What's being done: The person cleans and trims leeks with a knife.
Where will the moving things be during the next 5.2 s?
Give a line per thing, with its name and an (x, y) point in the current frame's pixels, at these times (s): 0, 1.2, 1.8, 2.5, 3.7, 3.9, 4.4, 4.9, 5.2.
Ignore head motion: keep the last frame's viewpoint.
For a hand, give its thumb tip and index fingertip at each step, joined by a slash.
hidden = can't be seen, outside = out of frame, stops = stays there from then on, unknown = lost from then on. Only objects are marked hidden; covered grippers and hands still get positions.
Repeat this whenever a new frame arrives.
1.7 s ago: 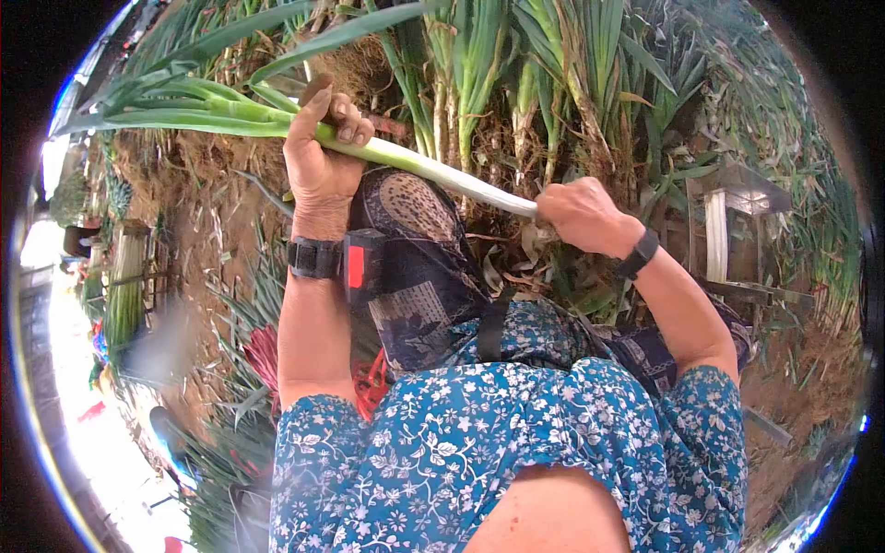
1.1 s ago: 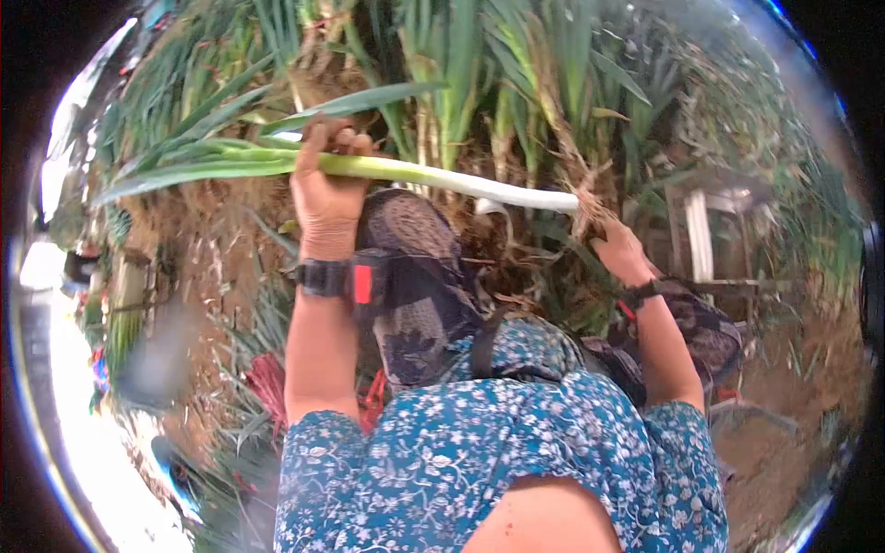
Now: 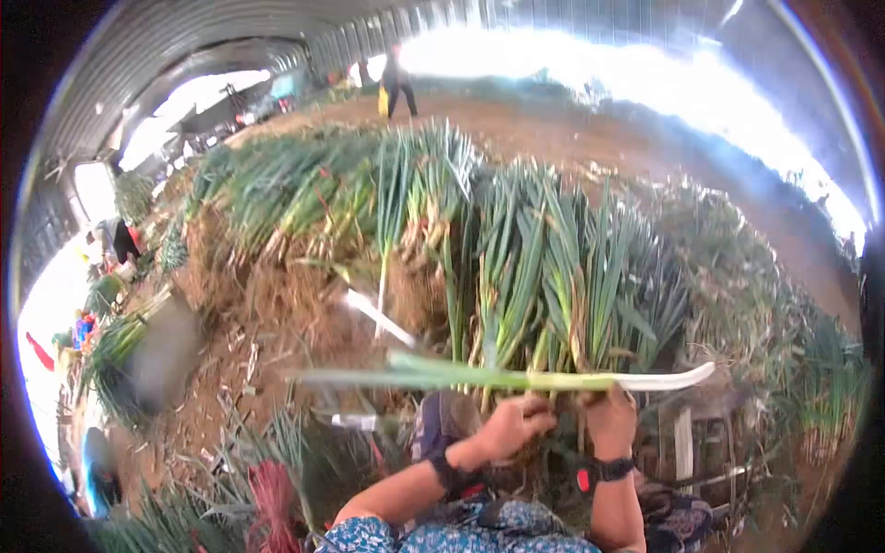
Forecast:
slender leek with white stalk: (560, 380) (786, 351) (803, 474) (689, 511) hidden hidden hidden hidden hidden
thick leek with fanned leaves: (571, 301) (571, 301) (571, 301) (571, 301) (555, 332) (558, 319) (567, 302) (560, 336) (557, 307)
left hand: (540, 411)/(546, 394) (594, 404)/(595, 393) (629, 445)/(629, 444) (602, 419)/(602, 421) (531, 315)/(532, 316) (544, 352)/(536, 345) (542, 366)/(531, 362) (564, 344)/(566, 340) (548, 341)/(553, 345)
right hand: (605, 388)/(599, 378) (777, 352)/(782, 343) (799, 480)/(800, 478) (694, 534)/(694, 530) (554, 393)/(550, 396) (565, 385)/(562, 382) (585, 398)/(582, 402) (556, 454)/(565, 438) (559, 440)/(573, 426)

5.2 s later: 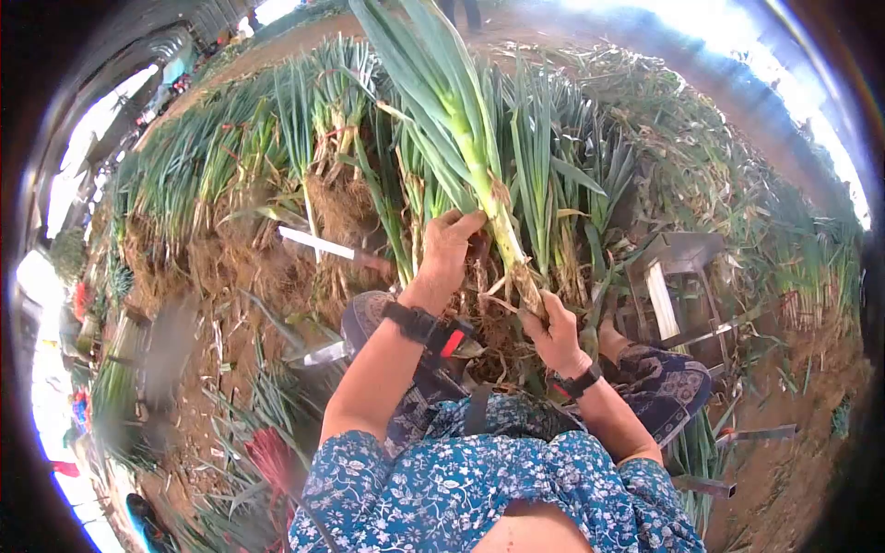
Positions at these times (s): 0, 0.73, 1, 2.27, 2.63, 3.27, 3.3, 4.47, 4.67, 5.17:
thick leek with fanned leaves: (481, 180) (434, 223) (472, 251) (331, 239) (375, 248) (435, 269) (434, 267) (348, 249) (368, 245) (383, 251)
left hand: (479, 216)/(486, 219) (438, 214)/(443, 206) (480, 248)/(478, 233) (334, 229)/(335, 221) (354, 243)/(379, 216) (437, 267)/(453, 258) (442, 267)/(455, 256) (346, 229)/(348, 234) (369, 227)/(372, 233) (381, 245)/(388, 243)
right hand: (523, 315)/(533, 296) (520, 353)/(524, 335) (490, 302)/(498, 271) (583, 351)/(583, 335) (494, 360)/(491, 335) (470, 299)/(467, 272) (468, 298)/(464, 270) (570, 331)/(577, 309) (481, 319)/(493, 274) (467, 317)/(470, 303)

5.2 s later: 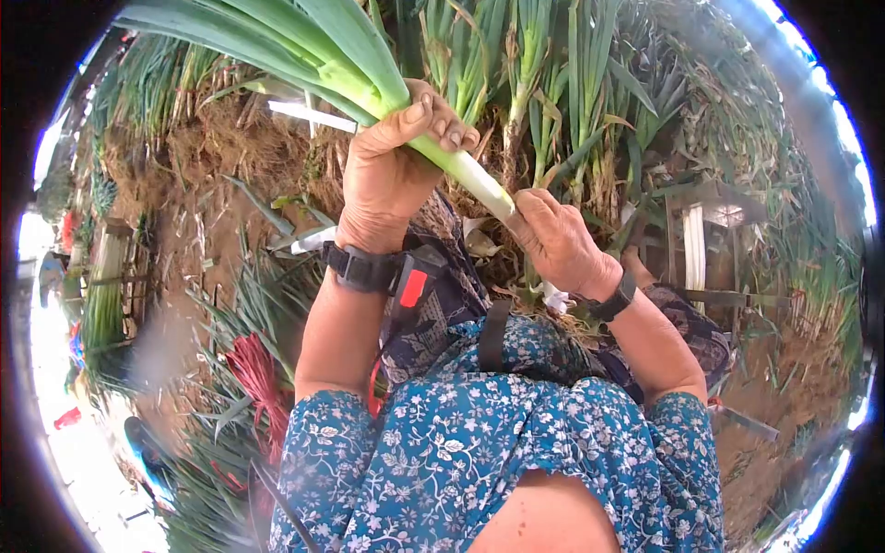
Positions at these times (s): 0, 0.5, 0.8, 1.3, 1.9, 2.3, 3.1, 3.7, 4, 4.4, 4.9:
thick leek with fanned leaves: (408, 122) (431, 140) (362, 167) (289, 129) (305, 130) (272, 167) (300, 121) (655, 138) (788, 304) (742, 367) (715, 352)
left hand: (417, 108)/(424, 107) (515, 174)/(518, 157) (412, 141)/(419, 186) (296, 78)/(301, 128) (342, 98)/(345, 125) (279, 129)/(291, 143) (348, 89)/(353, 102) (651, 193)/(650, 186) (699, 220)/(730, 206) (614, 249)/(620, 238) (604, 163)/(601, 155)
right hand: (514, 227)/(522, 208) (566, 158)/(552, 164) (592, 145)/(589, 144) (583, 219)/(575, 183) (557, 254)/(547, 242) (579, 269)/(577, 253) (587, 260)/(585, 257) (695, 231)/(696, 193) (783, 301)/(785, 285) (741, 373)/(739, 359) (726, 363)/(735, 350)

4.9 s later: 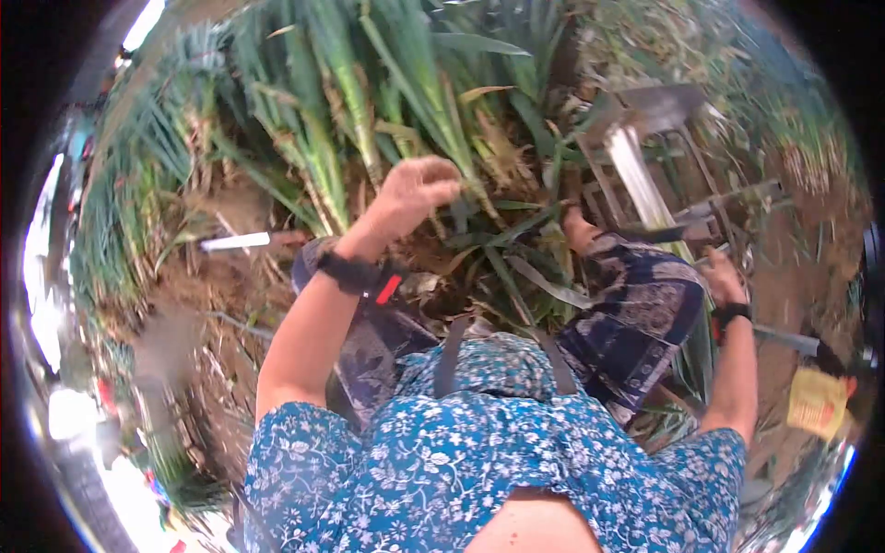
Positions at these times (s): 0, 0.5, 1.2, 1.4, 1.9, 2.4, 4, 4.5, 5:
leek with brown-tipped leaf: (353, 104) (353, 104) (360, 131) (363, 143) (294, 159) (260, 248) (229, 303) (233, 290) (262, 225)
left hand: (454, 187)/(454, 177) (306, 165)/(311, 159) (364, 170)/(366, 168) (370, 150)/(375, 153) (412, 251)/(422, 253) (249, 279)/(231, 243) (237, 303)/(216, 289) (233, 288)/(215, 273) (237, 251)/(247, 249)
right hand: (699, 265)/(704, 247) (480, 199)/(481, 186) (419, 249)/(413, 234) (439, 274)/(435, 249) (416, 264)/(416, 241) (418, 296)/(411, 279) (430, 255)/(420, 239) (411, 228)/(396, 183) (390, 279)/(388, 266)

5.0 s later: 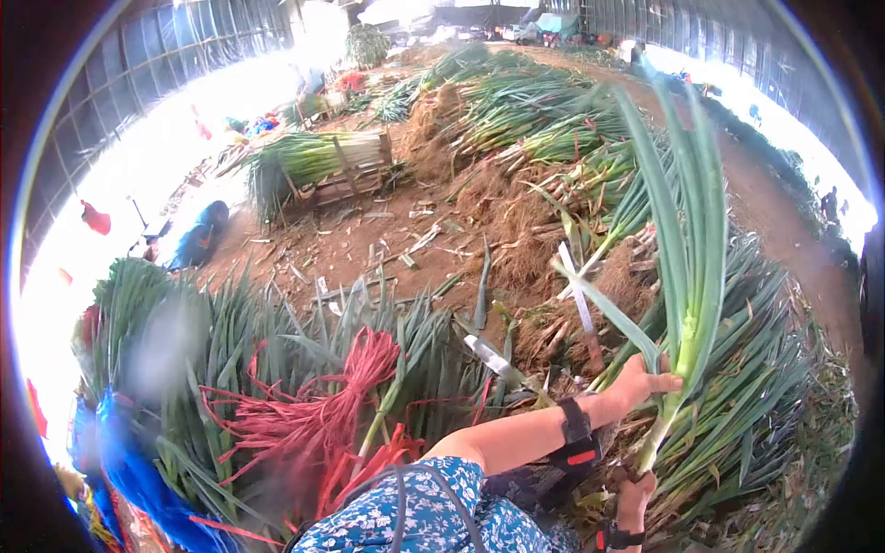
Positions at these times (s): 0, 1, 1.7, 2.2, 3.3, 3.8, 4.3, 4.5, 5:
leek with brown-tipped leaf: (678, 383) (645, 387) (616, 376) (639, 395) (623, 417) (634, 441) (634, 447) (620, 466) (612, 353)
left hand: (679, 382)/(669, 380) (665, 386)/(662, 372) (630, 378)/(637, 361) (655, 409)/(665, 389) (656, 426)/(656, 416) (649, 447)/(656, 435) (647, 458)/(649, 440) (643, 468)/(644, 446) (636, 342)/(631, 334)
right hand: (622, 468)/(630, 463) (647, 476)/(676, 462) (632, 535)/(631, 533) (640, 444)/(654, 430) (575, 508)/(575, 500) (560, 497)/(566, 481) (578, 498)/(581, 484) (596, 496)/(599, 484) (668, 520)/(672, 516)

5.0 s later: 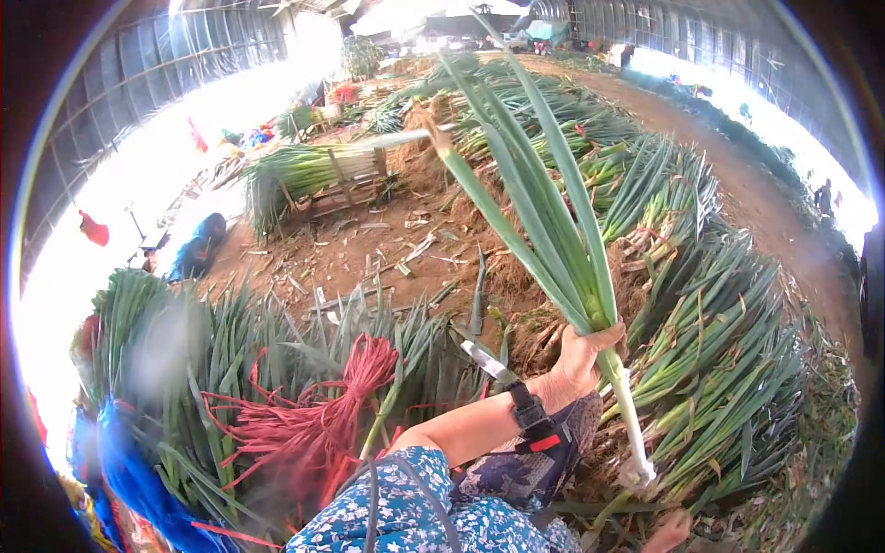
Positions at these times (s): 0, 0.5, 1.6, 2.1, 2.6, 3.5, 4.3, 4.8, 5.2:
leek with brown-tipped leaf: (602, 339) (622, 385) (589, 331) (650, 377) (652, 380) (656, 388) (652, 387) (656, 392) (601, 332)
left hand: (624, 326)/(620, 320) (649, 379)/(638, 381) (613, 323)/(604, 327) (673, 367)/(666, 374) (673, 373)/(669, 381) (674, 399)/(672, 397) (670, 396)/(669, 397) (672, 394)/(670, 401) (623, 343)/(620, 341)
right hand: (674, 513)/(678, 509) (607, 477)/(624, 467) (614, 547)/(622, 542) (655, 448)/(667, 430) (656, 434)/(645, 439) (642, 462)/(640, 459) (632, 466)/(631, 464) (617, 467)/(616, 466) outside

